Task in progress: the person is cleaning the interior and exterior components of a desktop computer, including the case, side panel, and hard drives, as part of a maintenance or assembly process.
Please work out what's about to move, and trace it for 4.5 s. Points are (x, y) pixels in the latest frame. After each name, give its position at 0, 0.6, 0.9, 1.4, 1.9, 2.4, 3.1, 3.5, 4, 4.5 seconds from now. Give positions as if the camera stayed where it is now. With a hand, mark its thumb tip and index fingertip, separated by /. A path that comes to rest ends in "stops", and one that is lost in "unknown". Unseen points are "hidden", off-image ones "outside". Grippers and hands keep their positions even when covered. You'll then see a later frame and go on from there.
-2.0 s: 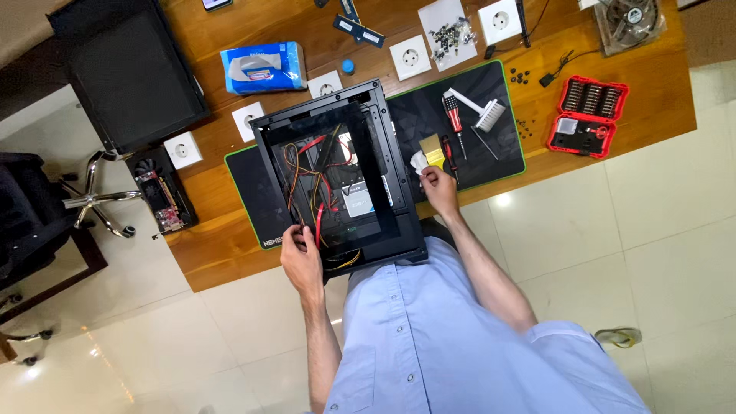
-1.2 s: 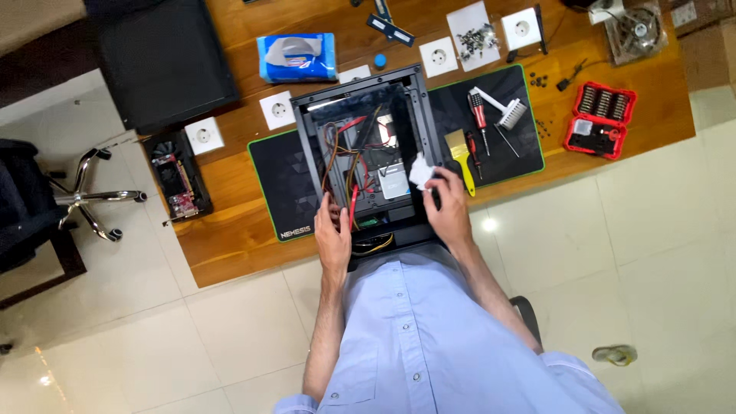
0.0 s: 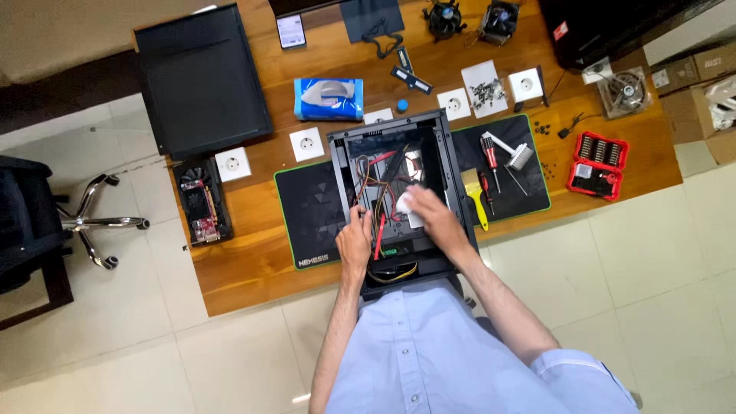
white cleaning wipe: (406, 204) (423, 136) (414, 134) (373, 152) (387, 148) (342, 167) (353, 206) (364, 273) (373, 278) (417, 254)
right hand: (423, 211)/(400, 201) (432, 149)/(420, 135) (427, 150)/(415, 134) (394, 168)/(381, 149) (403, 162)/(391, 141) (357, 169)/(336, 166) (374, 217)/(351, 203) (385, 272)/(362, 265) (397, 275)/(370, 271) (438, 259)/(418, 250)

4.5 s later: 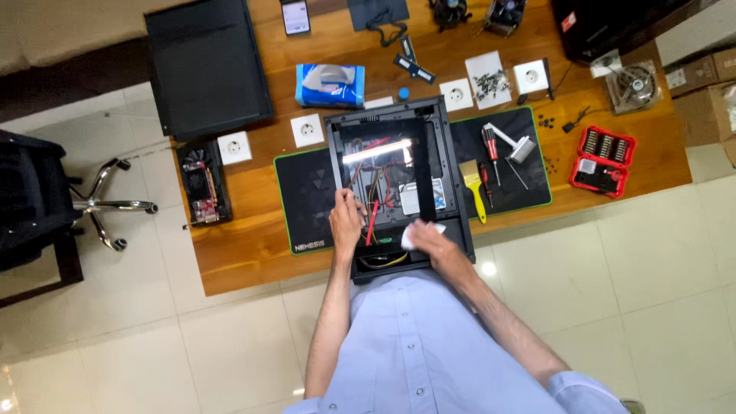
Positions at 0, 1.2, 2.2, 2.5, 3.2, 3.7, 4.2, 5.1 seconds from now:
white cleaning wipe: (411, 237) (411, 156) (340, 190) (383, 232) (405, 238) (402, 137) (351, 135) (389, 246)
right hand: (431, 242)/(412, 234) (428, 169)/(406, 157) (360, 202)/(338, 186) (370, 250)/(353, 233) (427, 241)/(406, 235) (417, 145)/(402, 132) (368, 140)/(349, 127) (404, 254)/(385, 249)

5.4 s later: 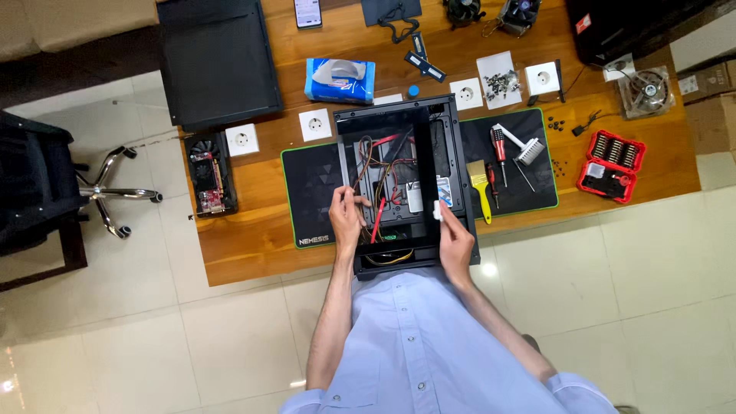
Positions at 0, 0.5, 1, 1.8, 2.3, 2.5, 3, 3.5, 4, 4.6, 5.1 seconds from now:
white cleaning wipe: (437, 210) (448, 212) (403, 266) (411, 242) (428, 227) (446, 206) (445, 195) (416, 208) (427, 193) (371, 217) (428, 154)
black-framed glass side panel: (391, 178) (396, 163) (387, 190) (385, 179) (382, 170) (385, 179) (382, 179) (378, 178) (383, 186) (392, 190) (394, 201)
left hand: (348, 191)/(355, 192) (372, 179)/(363, 174) (398, 223)/(374, 167) (333, 197)/(353, 170) (326, 196)/(344, 168) (328, 200)/(347, 174) (327, 203)/(346, 175) (327, 205)/(344, 176) (332, 208)/(351, 181) (344, 204)/(361, 188) (340, 212)/(364, 187)
right hand: (441, 225)/(435, 208) (444, 225)/(452, 206) (414, 271)/(402, 265) (420, 254)/(409, 248) (444, 237)/(429, 231) (454, 220)/(440, 217) (457, 206)/(447, 198) (432, 213)/(419, 213) (434, 203)/(425, 198) (393, 214)/(379, 208) (439, 167)/(432, 157)

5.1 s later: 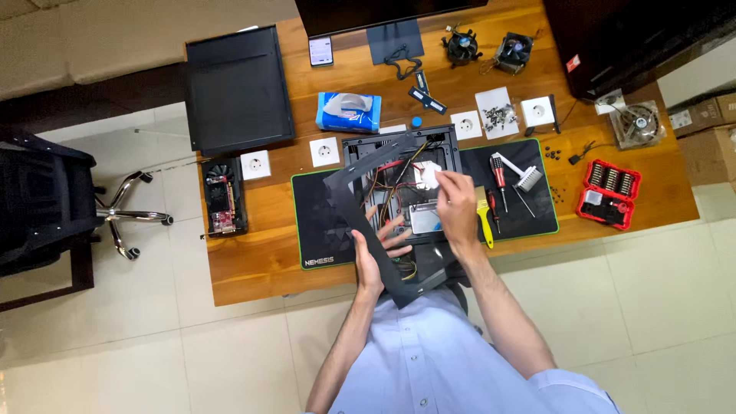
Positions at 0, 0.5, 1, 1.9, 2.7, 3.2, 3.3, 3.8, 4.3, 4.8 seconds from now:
white cleaning wipe: (430, 175) (427, 174) (426, 171) (419, 154) (363, 167) (355, 236) (369, 267) (405, 262) (445, 257) (459, 265)
black-framed glass side panel: (398, 219) (391, 214) (396, 217) (399, 232) (405, 233) (398, 227) (392, 222) (386, 210) (390, 216) (409, 226)
left hand: (347, 228)/(370, 205) (335, 228)/(359, 205) (337, 230)/(363, 208) (351, 233)/(379, 216) (372, 222)/(387, 221) (342, 222)/(371, 214) (343, 219)/(373, 210) (332, 212)/(358, 199) (331, 217)/(361, 206) (347, 226)/(371, 224)
right hand: (441, 187)/(433, 178) (437, 181)/(428, 172) (434, 185)/(425, 177) (420, 172)/(412, 163) (368, 185)/(358, 177) (359, 253)/(349, 243) (365, 266)/(356, 259) (411, 278)/(402, 271) (453, 266)/(441, 261) (454, 254)/(444, 251)

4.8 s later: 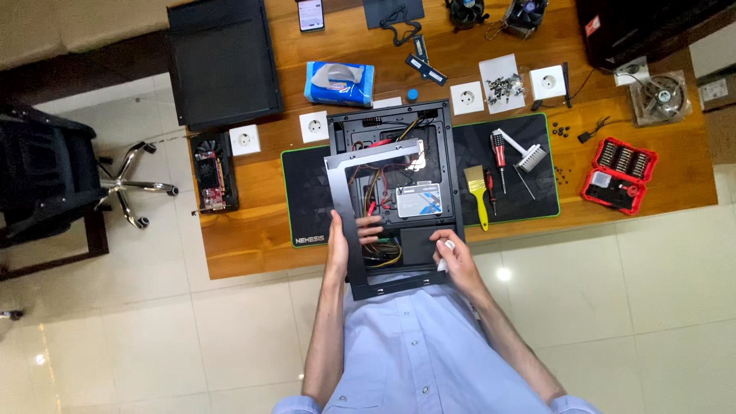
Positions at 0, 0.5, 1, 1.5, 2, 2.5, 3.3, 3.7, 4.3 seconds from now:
white cleaning wipe: (445, 255) (465, 242) (418, 231) hidden hidden hidden (266, 147) (272, 188) (353, 234)
black-framed glass side panel: (385, 219) (393, 221) (353, 208) (251, 163) (227, 129) (236, 116) (227, 82) (237, 94) (237, 94)
left hand: (331, 211)/(357, 209) (346, 237)/(351, 224) (316, 250)/(314, 236) (221, 215)/(229, 204) (202, 166)/(206, 160) (206, 149)/(215, 148) (214, 144)/(219, 144) (257, 179)/(255, 172) (358, 235)/(358, 226)
right hand: (440, 243)/(431, 240) (456, 230)/(446, 231) (412, 217)/(404, 219) (293, 175)/(288, 175) (267, 157)/(265, 157) (278, 143)/(279, 143) (267, 129)/(271, 123) (281, 169)/(273, 168) (358, 241)/(357, 217)

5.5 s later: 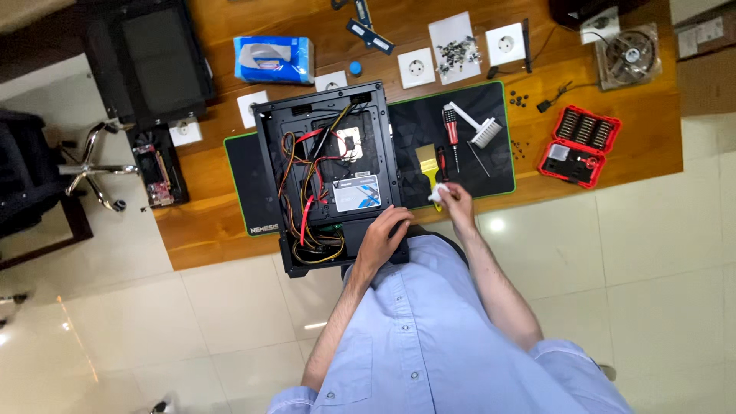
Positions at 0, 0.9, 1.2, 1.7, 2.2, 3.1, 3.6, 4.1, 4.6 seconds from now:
white cleaning wipe: (438, 193) (419, 130) stops
left hand: (408, 222)/(414, 216) (397, 235)/(402, 222) (400, 238)/(404, 231) (376, 236)/(379, 229) (294, 240)/(310, 248) (319, 208)/(319, 200) (324, 206)/(322, 201) (329, 205)/(322, 200) (328, 198)/(322, 196)
right hand: (437, 189)/(442, 184) (433, 157)/(435, 149) (429, 200)/(422, 197) (395, 204)/(387, 202) (383, 201)/(381, 198) (351, 210)/(373, 191) (348, 207)/(375, 188) (349, 204)/(376, 188) (342, 204)/(372, 188)

